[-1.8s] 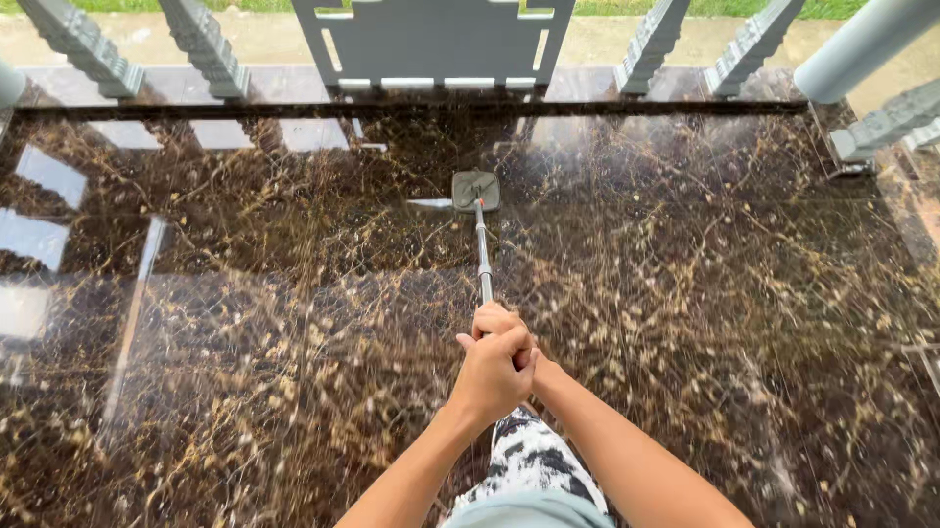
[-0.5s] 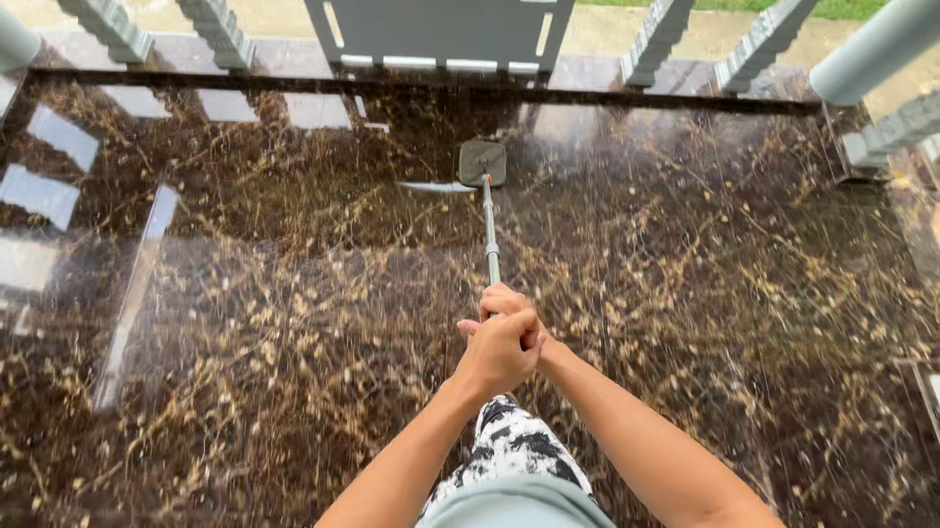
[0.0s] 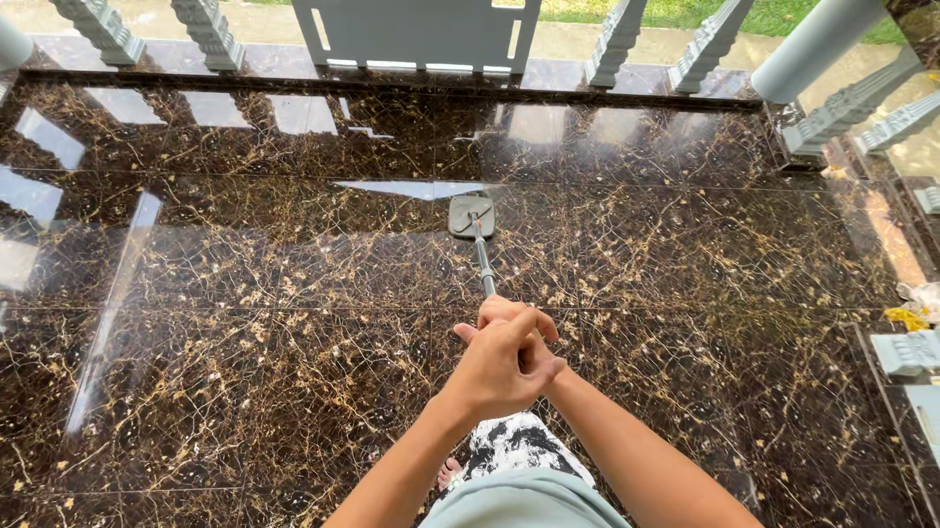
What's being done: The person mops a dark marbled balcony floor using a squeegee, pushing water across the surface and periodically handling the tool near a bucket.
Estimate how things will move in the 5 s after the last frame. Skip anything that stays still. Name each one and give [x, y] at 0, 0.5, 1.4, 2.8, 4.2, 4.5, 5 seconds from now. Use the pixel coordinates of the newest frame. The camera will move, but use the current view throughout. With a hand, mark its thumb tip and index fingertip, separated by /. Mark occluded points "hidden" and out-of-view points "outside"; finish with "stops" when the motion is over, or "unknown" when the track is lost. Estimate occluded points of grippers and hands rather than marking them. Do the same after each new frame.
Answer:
gray flat mop with metal handle: [482, 255] [523, 193] [552, 74] [559, 221] [606, 160] [601, 213] [601, 217]
left hand: [555, 364]/[546, 338] [592, 277]/[591, 267] [604, 134]/[603, 128] [633, 310]/[633, 300] [672, 242]/[670, 234] [672, 296]/[670, 288] [678, 303]/[677, 293]
right hand: [459, 335]/[494, 334] [504, 268]/[532, 270] [539, 159]/[557, 151] [540, 305]/[563, 304] [593, 248]/[608, 243] [579, 295]/[600, 294] [580, 301]/[601, 302]

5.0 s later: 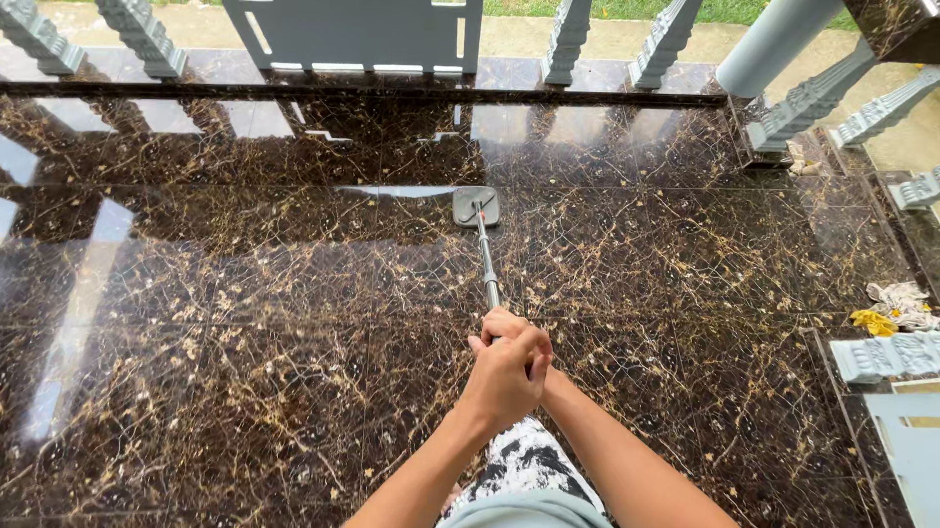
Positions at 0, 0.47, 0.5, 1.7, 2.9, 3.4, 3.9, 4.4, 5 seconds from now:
gray flat mop with metal handle: [486, 257] [529, 147] [531, 140] [550, 257] [552, 118] [554, 125] [583, 240] [604, 315] [583, 201]
left hand: [545, 358]/[544, 347] [589, 234]/[588, 225] [590, 225]/[589, 217] [620, 359]/[617, 349] [613, 193]/[613, 186] [615, 200]/[615, 197] [666, 338]/[662, 330] [700, 427]/[695, 415] [657, 292]/[655, 284]
right hand: [473, 340]/[494, 342] [520, 245]/[537, 240] [522, 237]/[538, 232] [532, 344]/[555, 341] [543, 212]/[561, 203] [547, 226]/[563, 216] [573, 333]/[593, 328] [587, 399]/[613, 397] [566, 296]/[586, 291]

